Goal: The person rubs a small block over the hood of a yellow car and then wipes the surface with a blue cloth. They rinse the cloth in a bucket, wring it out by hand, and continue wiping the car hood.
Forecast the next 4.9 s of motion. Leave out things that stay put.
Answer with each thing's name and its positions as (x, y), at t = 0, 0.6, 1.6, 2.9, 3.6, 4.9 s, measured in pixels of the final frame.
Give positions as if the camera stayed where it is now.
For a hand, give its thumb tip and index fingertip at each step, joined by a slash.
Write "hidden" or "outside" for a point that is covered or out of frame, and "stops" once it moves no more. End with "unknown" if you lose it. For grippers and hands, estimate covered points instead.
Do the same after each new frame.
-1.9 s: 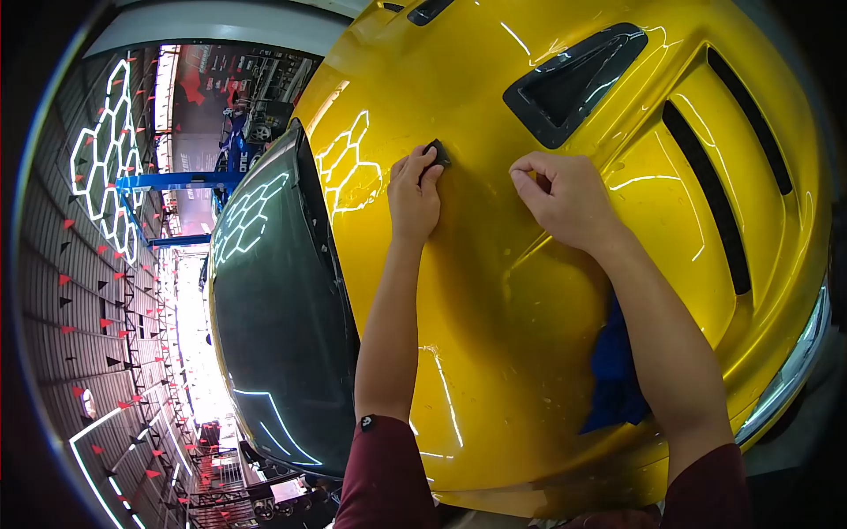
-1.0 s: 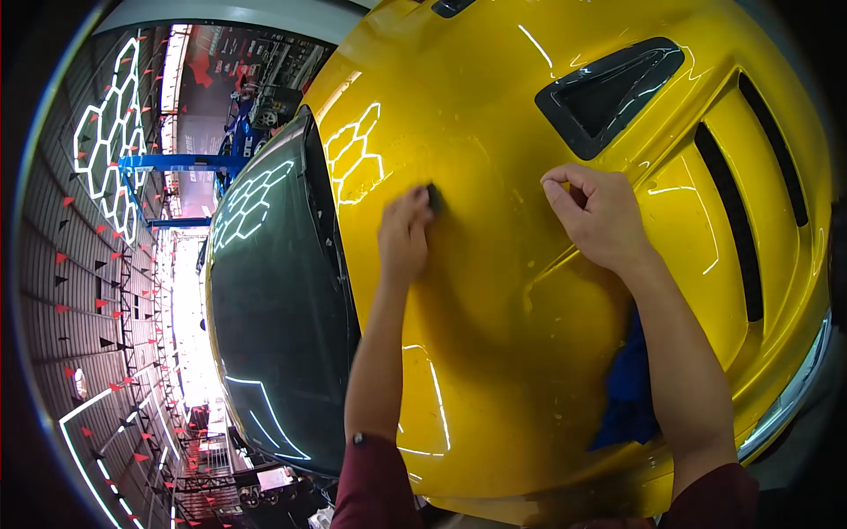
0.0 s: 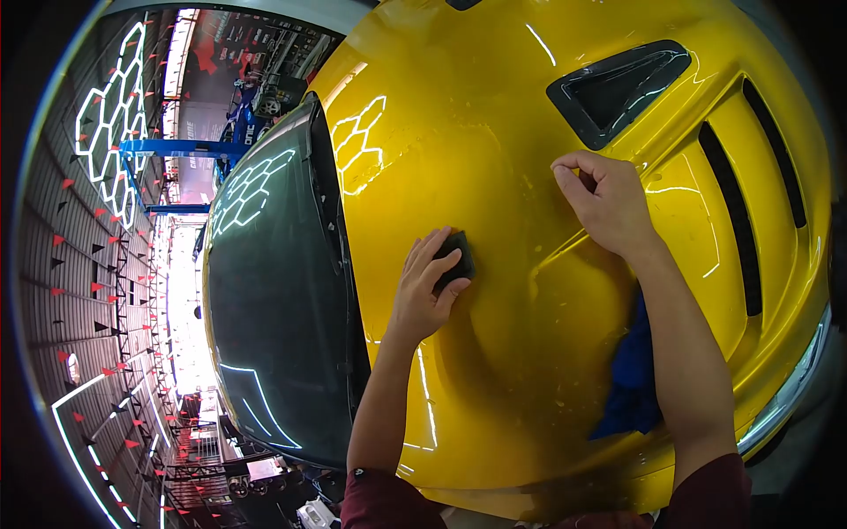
small black sanding block with sandpaper: (454, 258) (436, 239) (498, 190) (483, 189) (465, 238) (504, 291)
left hand: (463, 280)/(457, 254) (435, 249)/(423, 228) (499, 199)/(480, 165) (411, 184)/(435, 120) (473, 256)/(470, 235) (504, 309)/(511, 296)
right hand: (562, 174)/(560, 174) (529, 208)/(528, 196) (508, 231)/(520, 200) (526, 208)/(521, 203) (582, 131)/(564, 152) (569, 142)/(556, 151)

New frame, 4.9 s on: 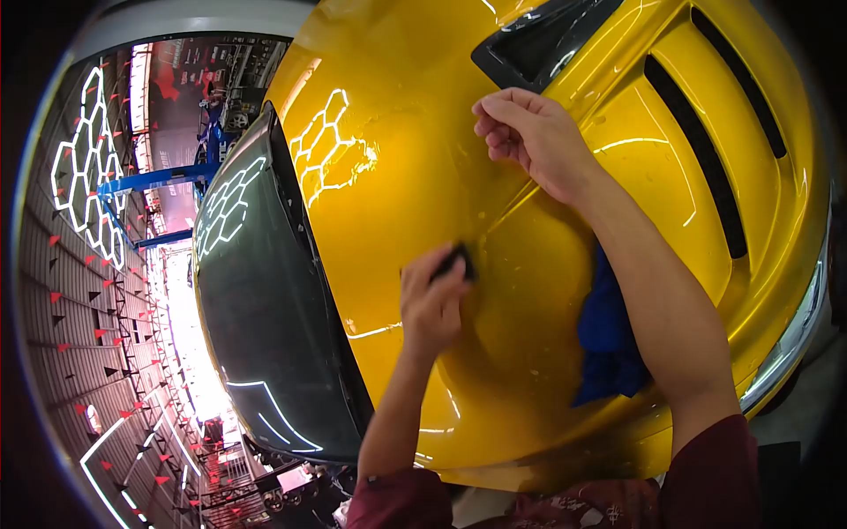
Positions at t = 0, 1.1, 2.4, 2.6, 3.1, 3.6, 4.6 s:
small black sanding block with sandpaper: (455, 263) (402, 126) (394, 150) (410, 195) (429, 199) (443, 239) (443, 277)
left hand: (459, 281)/(463, 267) (401, 142)/(401, 128) (388, 163)/(391, 153) (404, 207)/(406, 194) (420, 216)/(424, 208) (441, 254)/(448, 245) (441, 292)/(448, 278)
right hand: (486, 100)/(476, 112) (496, 94)/(486, 107) (502, 90)/(487, 103) (502, 92)/(488, 105) (503, 90)/(488, 101) stops

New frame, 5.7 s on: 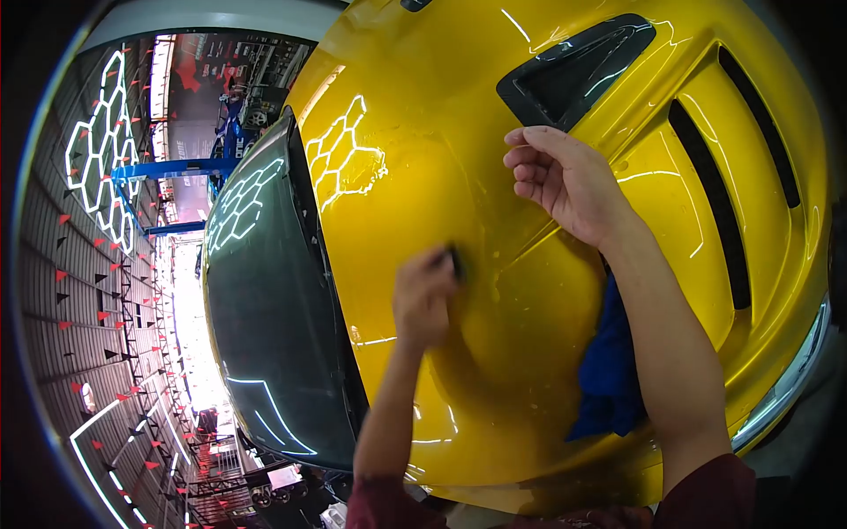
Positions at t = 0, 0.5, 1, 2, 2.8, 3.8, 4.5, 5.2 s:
small black sanding block with sandpaper: (451, 262) (435, 270) (390, 343) (385, 478) (349, 373) (370, 221) (370, 245) (374, 268)
left hand: (448, 276)/(452, 269) (430, 286)/(437, 275) (402, 357)/(384, 336) (383, 483)/(375, 458) (346, 376)/(348, 348) (332, 314)/(335, 307) stops
right hand: (533, 134)/(514, 142) (535, 129)/(513, 139) (536, 128)/(514, 138) (404, 494)/(389, 487) (368, 384)/(331, 375) (374, 226)/(364, 212) (377, 249)/(364, 240) (383, 272)/(364, 264)

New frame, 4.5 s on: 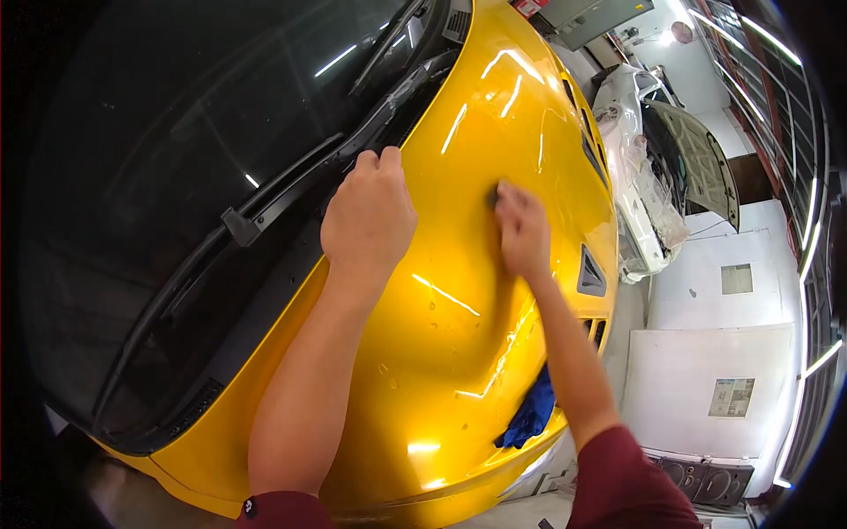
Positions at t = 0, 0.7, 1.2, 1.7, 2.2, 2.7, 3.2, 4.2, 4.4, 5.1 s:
small black sanding block with sandpaper: (495, 198) (483, 216) (487, 250) (492, 233) (483, 230) (519, 282) (517, 222) (487, 197) (492, 159) (481, 137)
left hand: (398, 174)/(388, 164) (398, 173)/(386, 164) (395, 176)/(388, 171) (392, 179)/(388, 174) (391, 185)/(389, 171) (507, 243)/(505, 219) (504, 216)/(511, 186) (388, 159)/(386, 145) (393, 170)/(389, 158) (398, 173)/(393, 166)
right hand: (500, 211)/(499, 190) (489, 231)/(487, 204) (489, 267)/(494, 236) (490, 248)/(495, 223) (487, 244)/(488, 218) (546, 237)/(506, 224) (500, 235)/(524, 195) (482, 204)/(489, 186) (491, 162)/(496, 148) (481, 142)/(486, 130)

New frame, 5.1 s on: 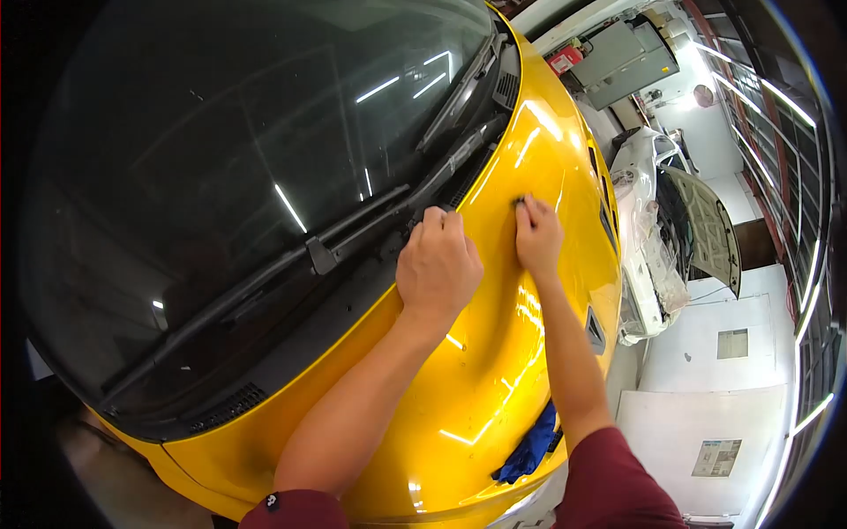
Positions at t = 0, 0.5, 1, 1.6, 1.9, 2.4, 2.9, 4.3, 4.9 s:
small black sanding block with sandpaper: (520, 205) (517, 182) (505, 228) (507, 229) (510, 200) (495, 265) (488, 336) (504, 360) (493, 342)
right hand: (520, 210)/(525, 199) (518, 188)/(522, 179) (505, 237)/(510, 222) (508, 233)/(512, 218) (510, 208)/(515, 195) (495, 275)/(498, 253) (480, 348)/(481, 328) (499, 371)/(500, 352) (486, 360)/(488, 340)

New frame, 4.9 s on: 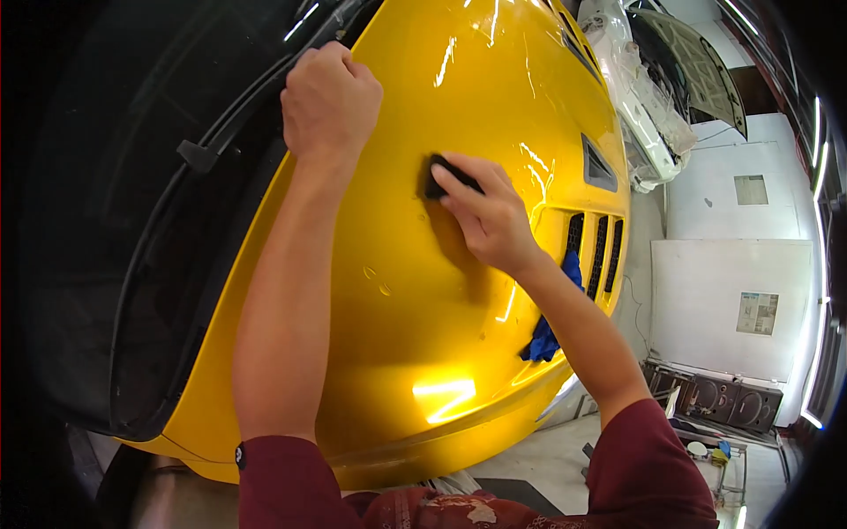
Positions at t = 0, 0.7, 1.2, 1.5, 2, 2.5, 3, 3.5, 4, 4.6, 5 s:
small black sanding block with sandpaper: (447, 179) (426, 35) (468, 190) (457, 51) (468, 56) (488, 64) (473, 47) (459, 47) (454, 125) (459, 164) (471, 93)
right hand: (450, 205)/(437, 176) (434, 48)/(429, 27) (478, 200)/(469, 174) (465, 61)/(460, 42) (477, 68)/(471, 49) (500, 72)/(491, 55) (484, 59)/(475, 43) (466, 56)/(458, 38) (469, 143)/(455, 120) (471, 187)/(461, 157) (475, 120)/(473, 96)

